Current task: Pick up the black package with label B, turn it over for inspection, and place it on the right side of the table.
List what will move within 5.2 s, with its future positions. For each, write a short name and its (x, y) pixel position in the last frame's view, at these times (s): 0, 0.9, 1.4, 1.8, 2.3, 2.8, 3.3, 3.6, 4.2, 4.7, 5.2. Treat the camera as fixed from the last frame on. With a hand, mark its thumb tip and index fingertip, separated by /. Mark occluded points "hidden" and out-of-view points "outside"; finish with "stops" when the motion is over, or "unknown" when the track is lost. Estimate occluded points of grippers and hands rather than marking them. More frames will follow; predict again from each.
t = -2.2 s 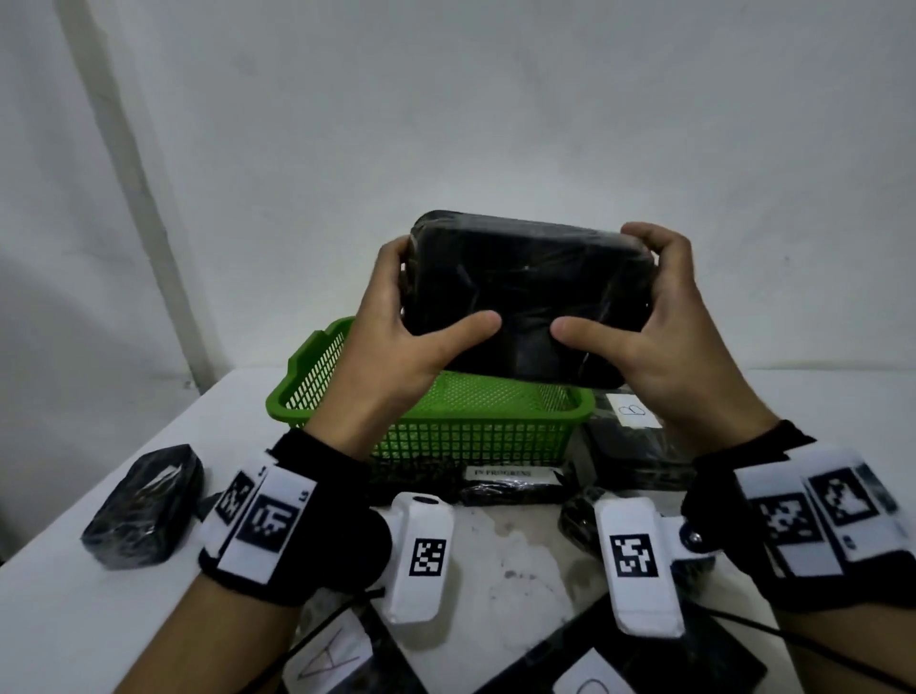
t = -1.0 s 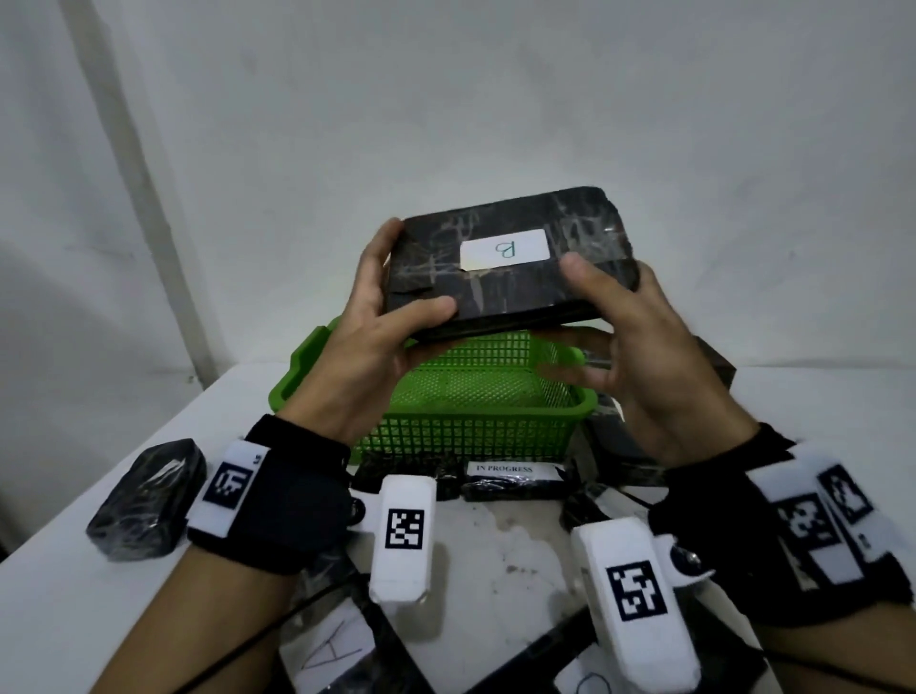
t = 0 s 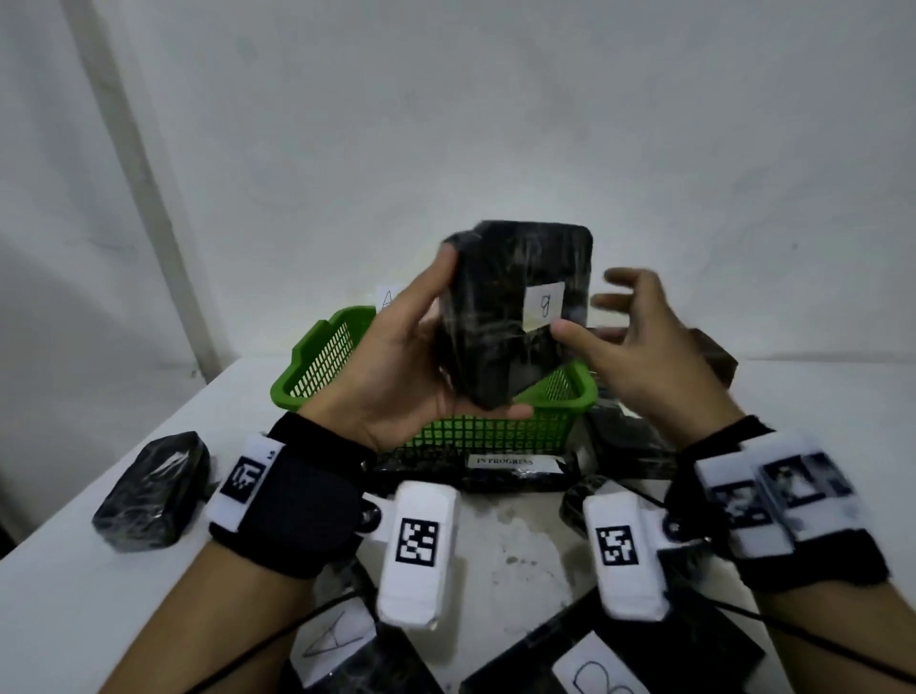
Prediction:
black rounded package with label B: (515, 308) (498, 290) (574, 285) (547, 302) (553, 298) (532, 282) (555, 308) (567, 325) (535, 304) (636, 246) (818, 406)
left hand: (458, 257)/(532, 287) (491, 277)/(494, 257) (531, 374)/(530, 258) (532, 356)/(507, 235) (518, 356)/(518, 279) (495, 250)/(464, 236) (557, 381)/(505, 231) (563, 366)/(532, 232) (541, 383)/(505, 210) (564, 232)/(543, 223) (758, 390)/(723, 391)
right hand: (546, 325)/(596, 269) (512, 340)/(545, 208) (568, 285)/(541, 257) (594, 243)/(541, 242) (568, 291)/(558, 206) (552, 330)/(545, 220) (609, 274)/(580, 218) (557, 318)/(598, 200) (523, 290)/(541, 208) (632, 267)/(637, 226) (792, 394)/(855, 400)

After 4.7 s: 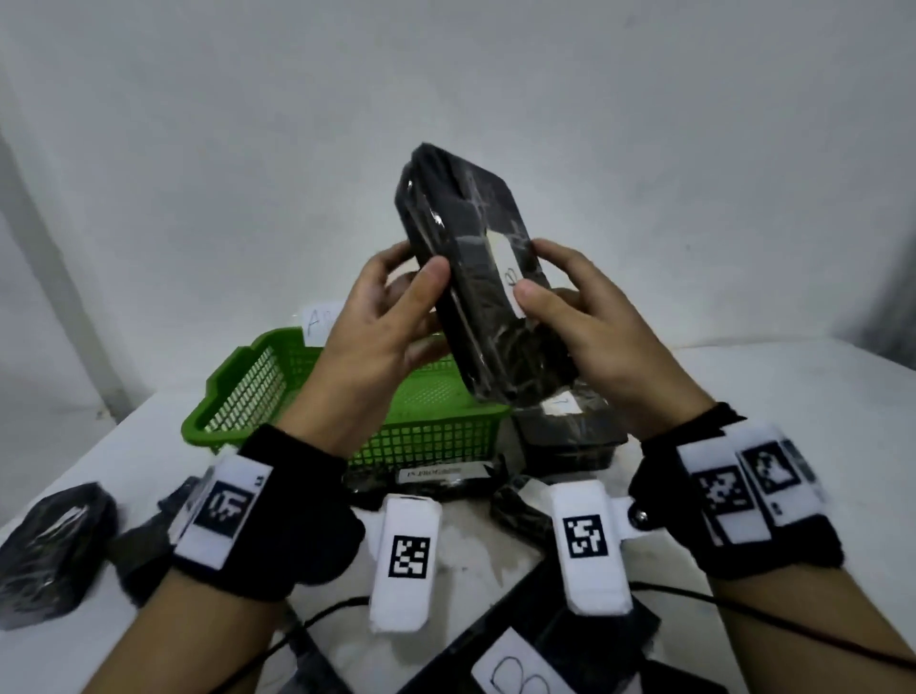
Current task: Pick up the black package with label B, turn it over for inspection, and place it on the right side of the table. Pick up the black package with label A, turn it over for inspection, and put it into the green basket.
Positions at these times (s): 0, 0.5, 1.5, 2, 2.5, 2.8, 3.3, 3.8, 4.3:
black rounded package with label B: (484, 275) (697, 391) (653, 428) (653, 428) hidden hidden hidden hidden hidden
long black package with red A label: (303, 661) (303, 661) (303, 661) (303, 661) outside outside (258, 336) (424, 280) (435, 284)
left hand: (446, 255)/(437, 243) (648, 382)/(623, 384) (600, 410)/(591, 415) (387, 586)/(378, 559) (151, 640)/(122, 639) (121, 605)/(102, 629) (154, 355)/(139, 348) (358, 307)/(343, 282) (379, 295)/(345, 265)
right hand: (519, 282)/(525, 241) (683, 381)/(734, 380) (575, 397)/(603, 401) (456, 684)/(417, 589) (213, 668)/(258, 589) (154, 615)/(189, 513) (332, 289)/(355, 326) (459, 287)/(480, 254) (476, 287)/(490, 259)

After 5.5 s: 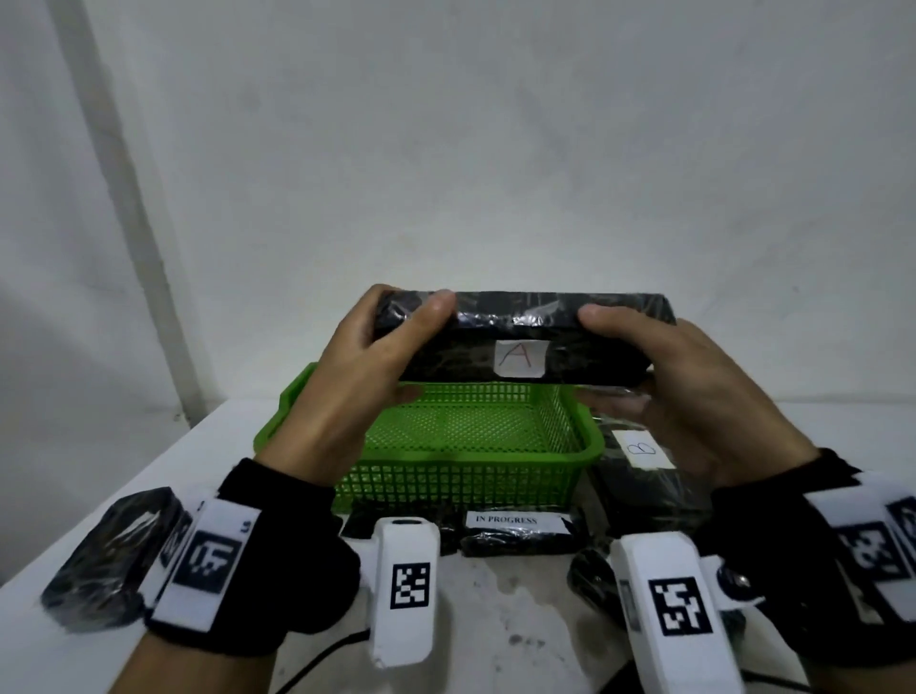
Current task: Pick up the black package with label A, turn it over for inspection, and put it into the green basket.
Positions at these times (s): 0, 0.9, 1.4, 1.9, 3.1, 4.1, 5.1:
long black package with red A label: (524, 338) (519, 323) (518, 338) (505, 350) (512, 344) (566, 397) (515, 360)
left hand: (449, 297)/(440, 309) (446, 326)/(405, 278) (458, 346)/(415, 298) (437, 327)/(411, 326) (458, 346)/(420, 308) (515, 332)/(559, 321) (502, 309)/(530, 325)
right hand: (581, 311)/(566, 317) (572, 362)/(593, 262) (563, 338)/(587, 313) (552, 322)/(572, 326) (555, 357)/(577, 331) (609, 307)/(574, 343) (507, 393)/(514, 290)

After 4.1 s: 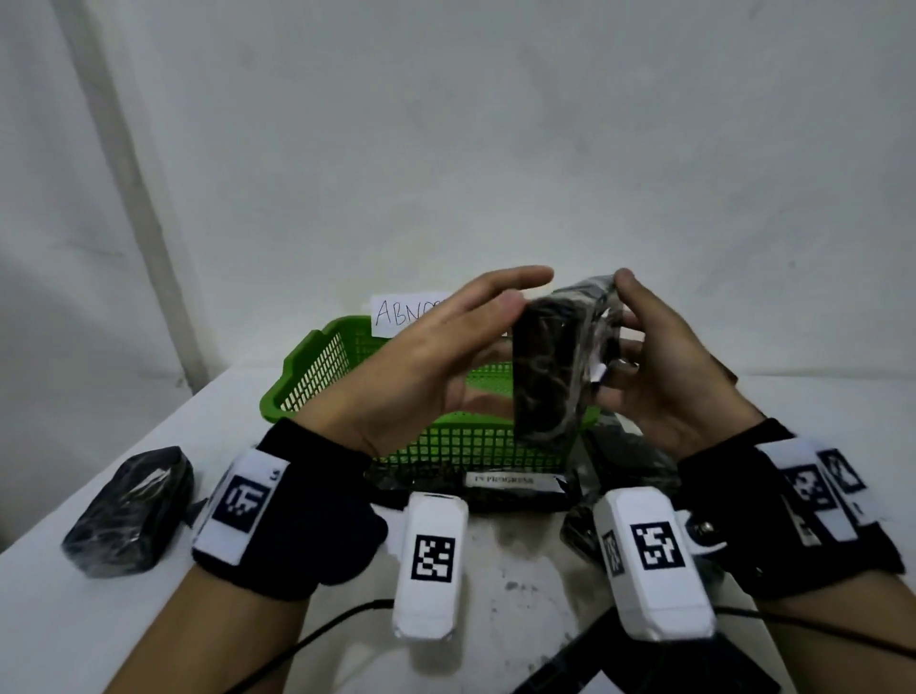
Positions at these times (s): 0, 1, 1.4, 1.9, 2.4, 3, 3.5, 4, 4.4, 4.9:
long black package with red A label: (564, 361) (516, 323) (560, 286) (545, 292) (555, 293) (519, 323) (575, 312) (565, 293) (542, 286) (478, 289)
left hand: (519, 293)/(560, 284) (505, 271)/(531, 289) (538, 389)/(537, 286) (513, 376)/(525, 279) (502, 332)/(529, 292) (518, 326)/(512, 307) (540, 379)/(540, 314) (498, 372)/(538, 270) (542, 355)/(536, 276) (405, 260)/(397, 265)
right hand: (608, 274)/(573, 309) (509, 352)/(517, 254) (548, 302)/(560, 268) (598, 240)/(550, 241) (564, 315)/(549, 252) (517, 309)/(542, 241) (561, 313)/(623, 229) (593, 278)/(564, 245) (541, 278)/(542, 247) (499, 370)/(519, 267)

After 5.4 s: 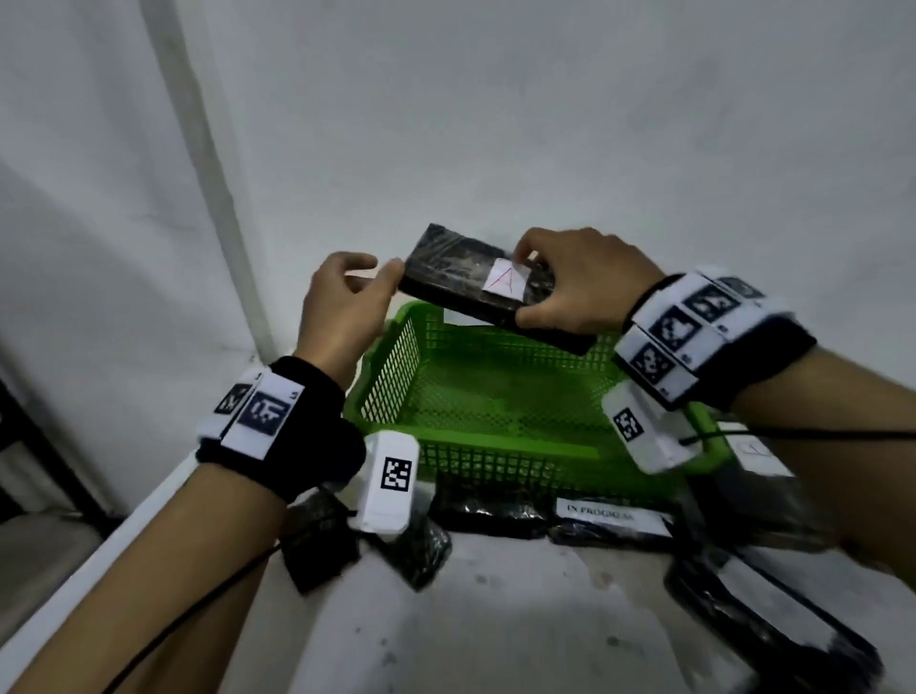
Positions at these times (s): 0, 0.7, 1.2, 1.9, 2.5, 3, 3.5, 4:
long black package with red A label: (494, 286) (473, 365) (475, 375) (479, 400) stops
small black package with A and barcode label: (221, 504) (221, 504) (221, 504) (219, 441) (646, 363) (657, 367) (665, 356) (712, 358)
left hand: (398, 255)/(385, 261) (389, 275)/(400, 276) (265, 324)/(283, 343) (165, 404)/(227, 419) (660, 394)/(613, 360) (641, 385)/(626, 364) (630, 369)/(630, 342) (645, 388)/(679, 335)
right hand: (514, 320)/(514, 265) (491, 382)/(488, 356) (303, 398)/(315, 379) (217, 499)/(202, 388) (665, 360)/(681, 301) (670, 380)/(655, 354) (672, 368)/(704, 325) (714, 356)/(695, 361)

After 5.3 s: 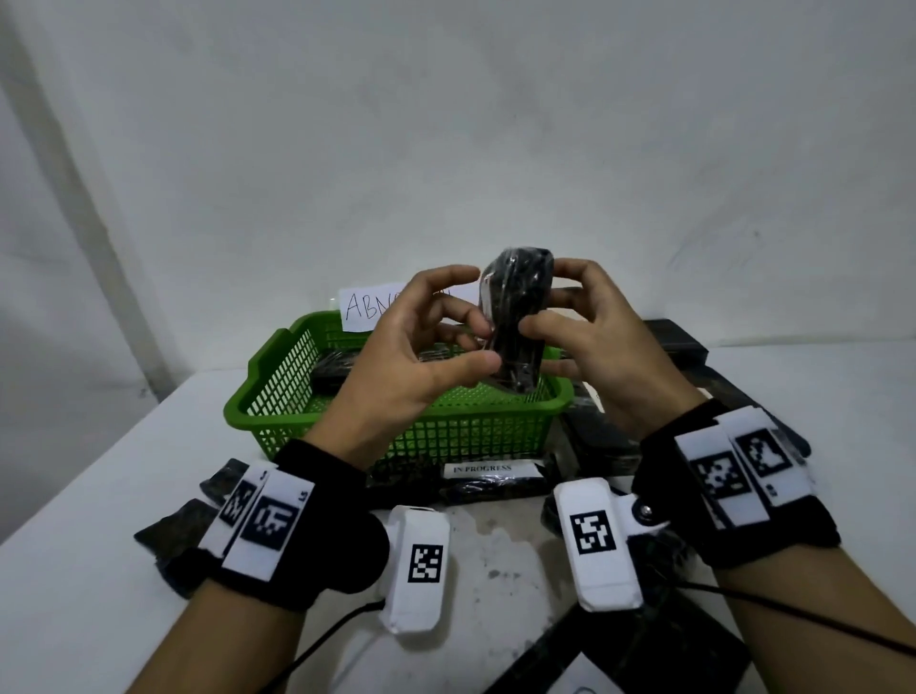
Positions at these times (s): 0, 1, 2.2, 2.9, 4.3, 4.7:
small black package with A and barcode label: (515, 318) (510, 311) (506, 319) (516, 312) (499, 331) (501, 333)
left hand: (500, 357)/(487, 278) (461, 318)/(462, 290) (464, 304)/(472, 305) (482, 337)/(476, 302) (464, 319)/(463, 293) (483, 346)/(466, 292)
right hand: (514, 314)/(531, 266) (517, 319)/(520, 292) (497, 310)/(514, 262) (503, 328)/(519, 280) (502, 322)/(507, 271) (507, 326)/(513, 271)

